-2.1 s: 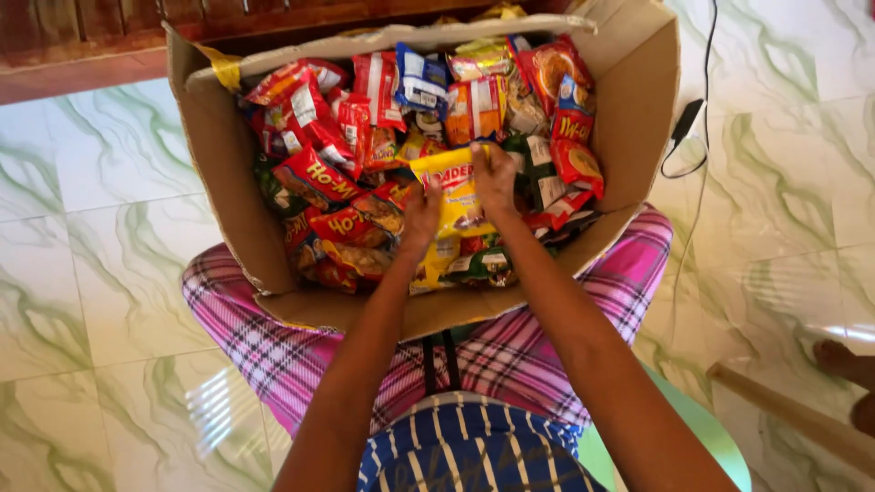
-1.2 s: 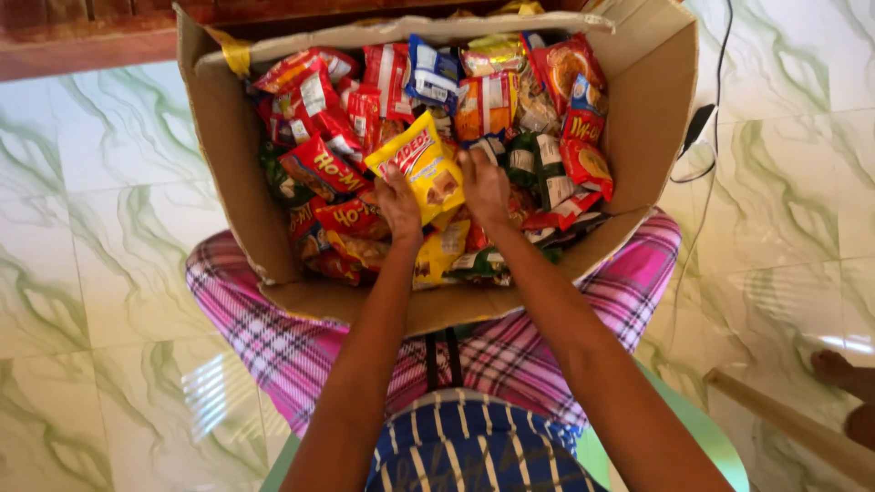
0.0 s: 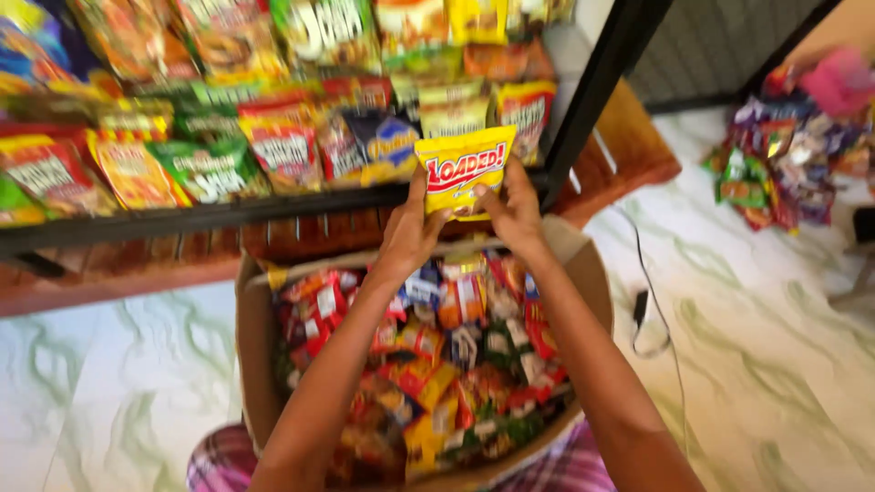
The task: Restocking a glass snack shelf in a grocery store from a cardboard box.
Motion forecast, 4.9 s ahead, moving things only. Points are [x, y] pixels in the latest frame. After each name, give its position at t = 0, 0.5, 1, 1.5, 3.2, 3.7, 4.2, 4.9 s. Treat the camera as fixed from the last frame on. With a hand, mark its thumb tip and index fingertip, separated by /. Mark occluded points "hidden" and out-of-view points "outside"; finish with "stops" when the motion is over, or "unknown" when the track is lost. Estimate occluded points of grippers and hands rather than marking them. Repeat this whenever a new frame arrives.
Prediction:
yellow Loaded snack packet: [463, 174] [500, 37] [525, 16] outside hidden hidden hidden hidden
orange Xsakto snack packet: [483, 394] [483, 394] [483, 394] [483, 394] [483, 394] [483, 394] [457, 386] [406, 335]
left hand: [447, 211]/[421, 163] [470, 81]/[452, 24] [505, 73]/[482, 8] [510, 77]/[495, 11] unknown
right hand: [477, 184]/[484, 158] [513, 52]/[530, 13] [533, 35]/outside [538, 28]/outside [453, 261]/[452, 246] [442, 390]/[428, 360] [467, 376]/[466, 369] [427, 334]/[434, 314]

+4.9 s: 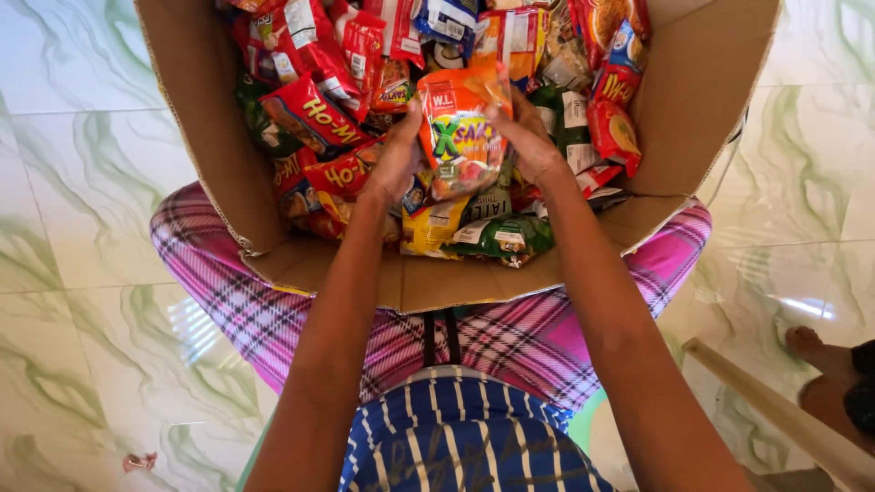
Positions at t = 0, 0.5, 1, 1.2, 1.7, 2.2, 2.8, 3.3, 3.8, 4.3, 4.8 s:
orange Xsakto snack packet: [465, 131] [479, 137] [495, 129] [462, 92] [428, 120] [425, 140] [452, 82] [495, 138] [496, 132] [467, 85] [506, 21]
left hand: [412, 102]/[443, 109] [464, 139]/[466, 125] [469, 175]/[470, 149] [461, 147]/[449, 116] [385, 96]/[372, 90] [370, 84]/[367, 91] [455, 122]/[446, 104] [472, 161]/[472, 159] [464, 154]/[467, 150] [468, 134]/[460, 106] [469, 80]/[469, 59]
right hand: [476, 115]/[488, 82] [503, 86]/[497, 91] [524, 74]/[522, 77] [500, 88]/[495, 85] [470, 157]/[468, 121] [472, 167]/[468, 152] [486, 138]/[480, 117] [534, 85]/[532, 74] [546, 83]/[547, 83] [478, 130]/[479, 109] [515, 81]/[517, 59]

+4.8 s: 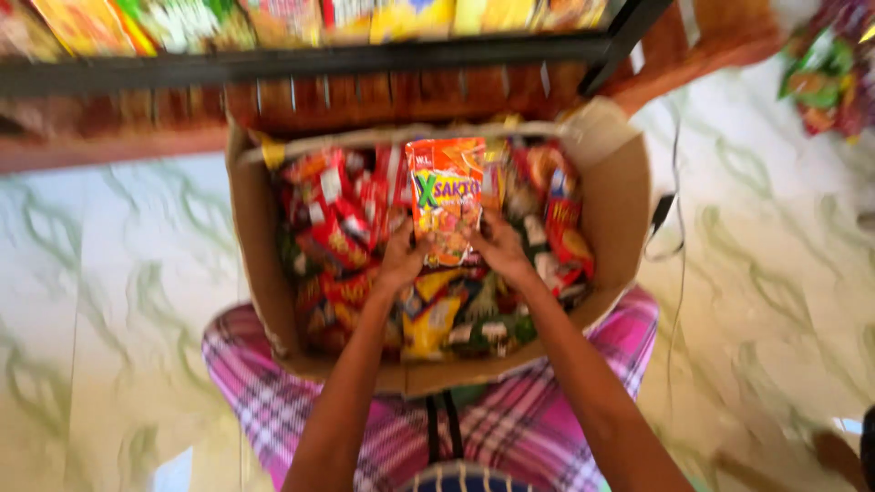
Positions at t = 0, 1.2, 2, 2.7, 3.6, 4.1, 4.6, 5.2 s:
orange Xsakto snack packet: [446, 200] outside outside outside outside hidden hidden hidden
yellow Loaded snack packet: [429, 325] [429, 325] [429, 325] [429, 325] [429, 325] [429, 325] [429, 325] [396, 275]
left hand: [433, 236]/[431, 223] outside outside outside outside [452, 69]/[462, 21] [404, 207]/[409, 177] [398, 255]/[399, 241]
right hand: [465, 233]/[465, 220] outside outside outside outside [480, 55]/[489, 16] [423, 198]/[415, 183] [426, 270]/[434, 264]

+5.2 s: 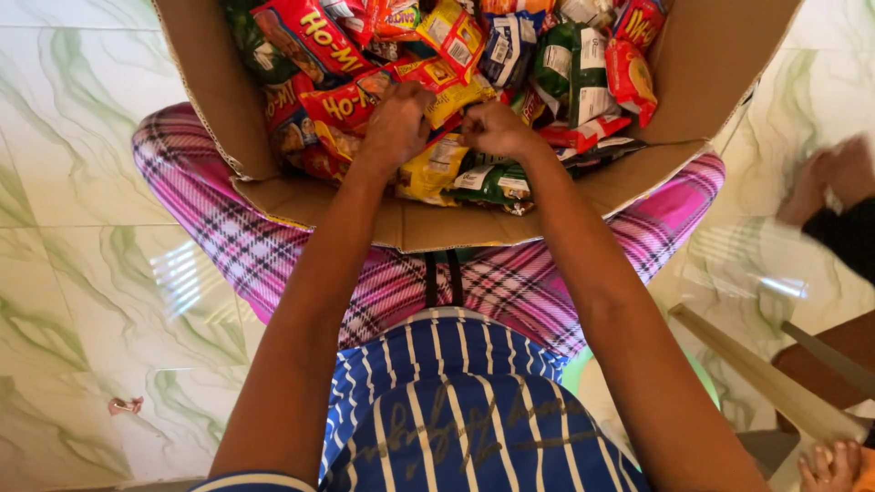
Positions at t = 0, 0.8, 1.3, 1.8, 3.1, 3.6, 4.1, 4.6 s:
yellow Loaded snack packet: [432, 169] [453, 106] [461, 105] [465, 107] [432, 92] [425, 78] [467, 46] outside
left hand: [428, 122]/[431, 100] [430, 89]/[442, 56] [405, 45]/[424, 61] [469, 114]/[461, 91] [400, 50]/[405, 48] [374, 49]/[380, 48] [453, 98]/[442, 58] outside
right hand: [460, 143]/[470, 135] [516, 35]/[491, 38] [480, 55]/[476, 56] [480, 66]/[482, 58] [464, 68]/[456, 69] [463, 108]/[459, 89] [483, 58]/[483, 40] outside

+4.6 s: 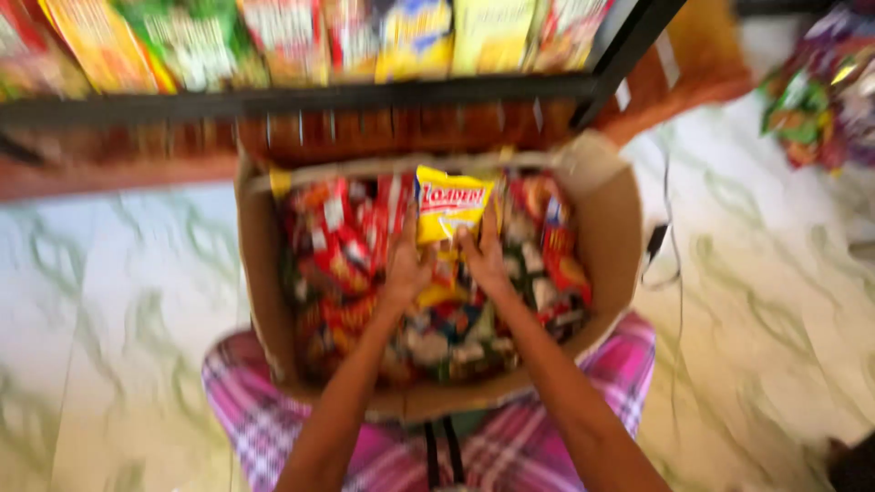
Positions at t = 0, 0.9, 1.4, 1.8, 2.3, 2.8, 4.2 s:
yellow Loaded snack packet: [453, 208] outside outside outside outside stops
green Mang Juan chicharron packet: [485, 358] [485, 358] [485, 358] [485, 358] [485, 358] [485, 358] [445, 296]
left hand: [435, 239]/[410, 200] outside outside outside outside [499, 151]/[486, 146] [423, 278]/[422, 284]
right hand: [462, 227]/[489, 193] outside outside outside outside [508, 146]/[507, 141] [460, 266]/[462, 270]

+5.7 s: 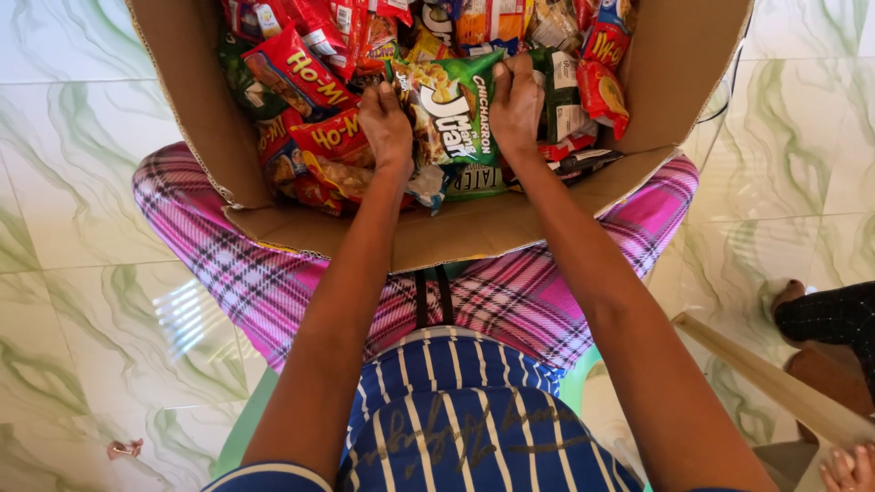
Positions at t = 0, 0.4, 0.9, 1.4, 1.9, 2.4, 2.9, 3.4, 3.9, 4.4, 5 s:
green Mang Juan chicharron packet: [448, 111] [473, 115] [458, 119] [460, 104] outside hidden hidden hidden hidden hidden hidden
left hand: [385, 83]/[392, 101] [393, 68]/[380, 63] [445, 94]/[438, 91] [429, 76]/[421, 74] [464, 18]/outside unknown
right hand: [500, 61]/[504, 72] [496, 58]/[492, 74] [499, 60]/[496, 84] [506, 53]/[516, 43] [507, 15]/outside unknown

